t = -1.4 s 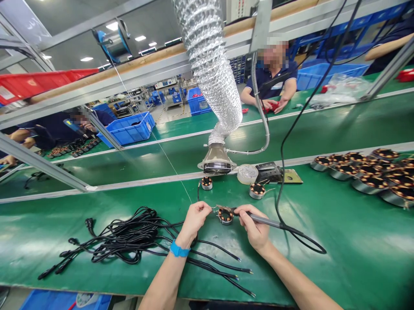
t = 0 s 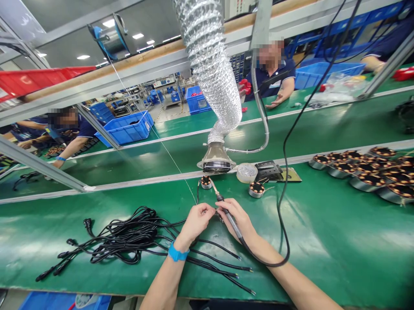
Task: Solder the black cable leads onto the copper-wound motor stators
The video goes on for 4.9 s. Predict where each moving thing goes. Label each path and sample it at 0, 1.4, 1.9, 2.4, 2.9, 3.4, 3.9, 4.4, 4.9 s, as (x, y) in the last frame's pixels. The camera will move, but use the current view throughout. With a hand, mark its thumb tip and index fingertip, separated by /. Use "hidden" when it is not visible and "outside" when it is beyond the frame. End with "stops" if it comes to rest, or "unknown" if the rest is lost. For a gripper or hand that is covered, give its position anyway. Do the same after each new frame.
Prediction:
soldering iron: (229, 216) (256, 220) (258, 221) (245, 219) (229, 218) (229, 223) (250, 223) (258, 235) (262, 231)
right hand: (221, 210)/(214, 204) (241, 210)/(235, 216) (243, 211)/(237, 216) (231, 210)/(225, 207) (222, 212)/(213, 204) (222, 216)/(214, 209) (236, 213)/(231, 213) (243, 221)/(236, 230) (245, 217)/(237, 225)

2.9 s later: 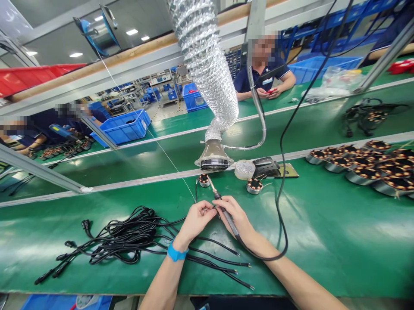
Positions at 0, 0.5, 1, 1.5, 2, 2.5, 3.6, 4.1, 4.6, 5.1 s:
soldering iron: (227, 215) (227, 220) (247, 220) (256, 231) (259, 227) (259, 226) (228, 214) (228, 212) (228, 212) (250, 214)
copper-wound motor stator: (218, 212) (218, 214) (223, 211) (223, 211) (223, 211) (223, 211) (220, 210) (220, 210) (220, 209) (215, 202)
left hand: (218, 209)/(214, 213) (217, 210)/(212, 214) (213, 211)/(210, 214) (214, 212)/(212, 216) (214, 212)/(212, 216) (215, 211)/(212, 216) (219, 211)/(214, 214) (216, 206)/(213, 209) (216, 203)/(213, 209) (206, 188)/(208, 193)
right hand: (221, 210)/(211, 201) (221, 214)/(212, 207) (233, 210)/(229, 210) (241, 218)/(234, 227) (243, 214)/(235, 222) (243, 212)/(235, 219) (221, 213)/(215, 200) (222, 214)/(216, 200) (221, 213)/(217, 200) (241, 210)/(237, 200)

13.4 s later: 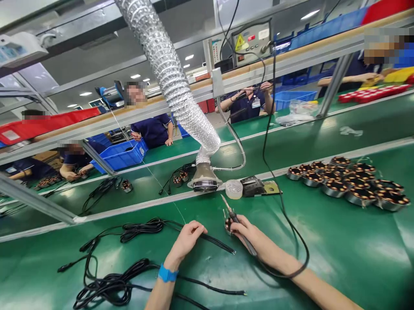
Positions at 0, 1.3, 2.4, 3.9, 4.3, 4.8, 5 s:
soldering iron: (238, 226) (234, 230) (233, 231) (230, 226) (226, 226) stops
copper-wound motor stator: (231, 226) (222, 231) (221, 230) (217, 229) stops
left hand: (204, 225)/(206, 234) (215, 227)/(215, 237) unknown
right hand: (240, 232)/(230, 231) (224, 235)/(222, 225) (224, 235)/(222, 228) (218, 225)/(216, 219) (213, 225)/(213, 221) (214, 224)/(217, 220) (209, 231)/(211, 223)

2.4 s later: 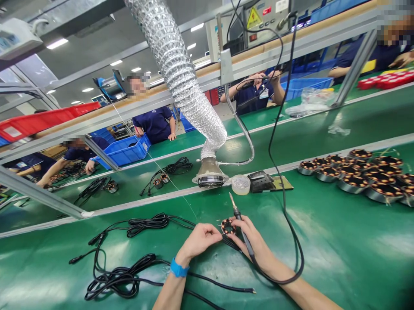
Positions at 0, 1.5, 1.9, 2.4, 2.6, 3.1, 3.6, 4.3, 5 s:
soldering iron: (242, 228) (239, 224) (235, 224) (236, 224) (233, 225) (233, 228) (232, 230) (250, 231) (248, 232)
thin solder wire: hidden (172, 177) (172, 177) (172, 177) (172, 177) (167, 175) (162, 178) (162, 174) (163, 175)
right hand: (232, 233)/(230, 225) (226, 223)/(224, 217) (221, 222)/(221, 218) (221, 221)/(224, 217) (216, 228)/(219, 220) (220, 226)/(220, 223) (220, 226)/(219, 225) (237, 223)/(230, 226) (235, 224)/(228, 227)

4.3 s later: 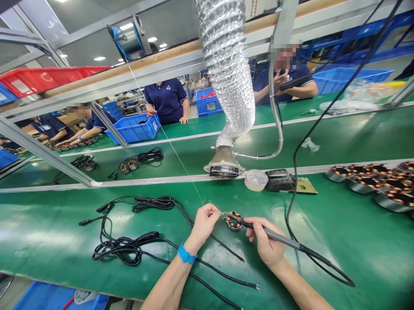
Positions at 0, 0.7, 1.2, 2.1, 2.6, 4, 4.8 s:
soldering iron: (267, 232) (265, 232) (268, 230) (271, 230) (262, 230) (272, 239) (269, 236)
right hand: (252, 221)/(243, 221) (251, 221)/(242, 222) (253, 219)/(244, 220) (256, 220)/(247, 219) (246, 218)/(237, 213) (253, 225)/(246, 225) (254, 225)/(246, 228)

